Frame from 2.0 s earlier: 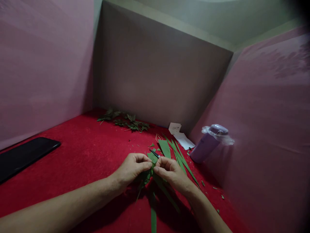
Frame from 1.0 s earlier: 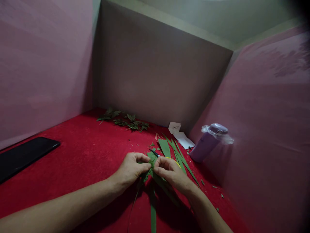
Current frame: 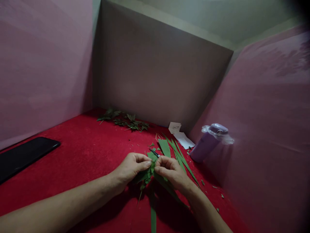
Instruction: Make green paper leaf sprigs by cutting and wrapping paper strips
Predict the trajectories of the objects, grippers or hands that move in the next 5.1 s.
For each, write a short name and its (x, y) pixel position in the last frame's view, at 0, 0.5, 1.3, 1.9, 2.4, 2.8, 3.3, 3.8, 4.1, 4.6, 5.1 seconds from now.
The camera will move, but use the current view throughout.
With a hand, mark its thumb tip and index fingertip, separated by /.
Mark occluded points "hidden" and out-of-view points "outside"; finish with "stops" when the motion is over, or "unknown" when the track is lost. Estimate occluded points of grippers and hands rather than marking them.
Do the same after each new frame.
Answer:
green woven leaf sprig: (149, 173) (148, 174) (148, 176) (148, 176) (149, 176) (149, 171) (147, 170) (152, 163) (152, 159) (155, 172) (159, 177)
left hand: (156, 163)/(152, 167) (156, 162)/(151, 166) (155, 168)/(151, 165) (156, 165)/(152, 166) (156, 166)/(150, 168) (153, 166)/(151, 169) (152, 164)/(151, 167) (155, 160)/(150, 164) (154, 157)/(152, 161) (150, 172)/(160, 178) (154, 184)/(174, 189)
right hand: (155, 168)/(159, 171) (154, 169)/(160, 171) (154, 169)/(159, 172) (153, 166)/(158, 171) (154, 166)/(158, 170) (157, 164)/(159, 168) (157, 165)/(159, 169) (158, 165)/(161, 169) (164, 157)/(163, 167) (164, 165)/(157, 173) (168, 177)/(171, 181)

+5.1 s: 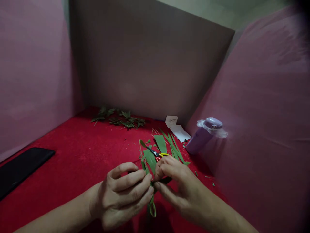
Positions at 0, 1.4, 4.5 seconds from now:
green woven leaf sprig: (151, 184) hidden (150, 199)

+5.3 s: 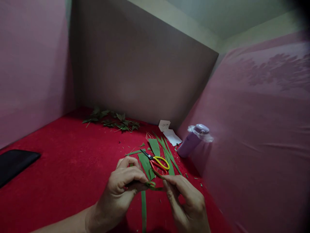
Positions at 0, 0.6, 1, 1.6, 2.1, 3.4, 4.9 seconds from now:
green woven leaf sprig: (148, 185) (146, 184) (150, 187) (150, 187) (152, 188) (151, 187) (153, 194)
left hand: (146, 180)/(147, 186) (148, 181)/(148, 186) (145, 182)/(152, 188) (140, 202)/(152, 192) (141, 203)/(153, 195) (137, 196)/(150, 191) (145, 193)/(155, 197)
right hand: (167, 186)/(161, 182) (168, 173)/(165, 174) (173, 173)/(167, 171) (162, 184)/(158, 196) (165, 178)/(162, 176) (170, 192)/(163, 186) (168, 192)/(164, 193)

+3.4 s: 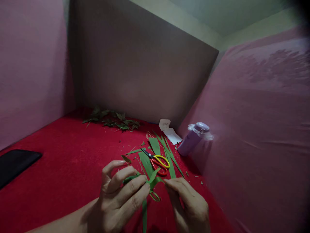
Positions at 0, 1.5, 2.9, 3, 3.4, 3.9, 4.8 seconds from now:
green woven leaf sprig: (151, 185) (153, 192) (153, 188) (153, 187) (153, 188) (152, 188) (153, 193)
left hand: (137, 193)/(150, 189) (145, 190)/(155, 195) (140, 188)/(151, 192) (140, 190)/(150, 193) (140, 188)/(151, 193) (147, 189)/(156, 195) (149, 189)/(156, 195)
right hand: (170, 190)/(163, 184) (167, 190)/(164, 191) (178, 196)/(175, 197) (177, 199)/(174, 200) (163, 194)/(162, 197) (160, 196)/(156, 194) (162, 196)/(157, 190)

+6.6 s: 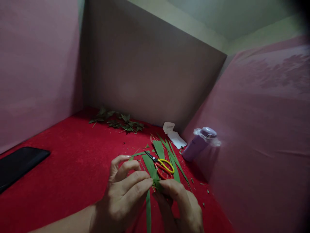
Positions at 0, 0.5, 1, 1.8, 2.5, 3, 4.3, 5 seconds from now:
green woven leaf sprig: (156, 184) (156, 183) (155, 183) (153, 189) (153, 195) (153, 193) (151, 181) (150, 180)
left hand: (146, 184)/(156, 184) (148, 182)/(155, 184) (147, 182)/(155, 185) (136, 194)/(151, 195) (137, 210)/(153, 206) (141, 209)/(156, 208) (153, 181)/(153, 181) (150, 179)/(151, 174)
right hand: (162, 193)/(160, 186) (161, 191)/(163, 178) (159, 194)/(164, 185) (159, 201)/(152, 199) (162, 207)/(157, 213) (164, 202)/(159, 204) (161, 188)/(156, 186) (160, 184)/(160, 195)

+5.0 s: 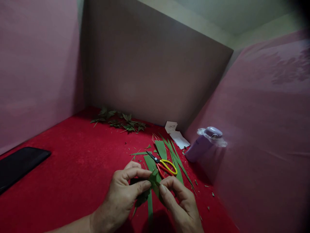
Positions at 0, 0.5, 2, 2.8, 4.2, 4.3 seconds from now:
green woven leaf sprig: (152, 183) (151, 182) (147, 188) (143, 181) (143, 187) (143, 186)
left hand: (151, 182)/(153, 176) (151, 182)/(153, 179) (150, 168)/(152, 173) (151, 162)/(147, 174) (151, 181)/(147, 179) (151, 181)/(147, 178)
right hand: (163, 188)/(162, 199) (159, 183)/(156, 191) (160, 183)/(160, 194) (151, 169)/(155, 177) (153, 175)/(154, 183) (153, 175)/(154, 183)

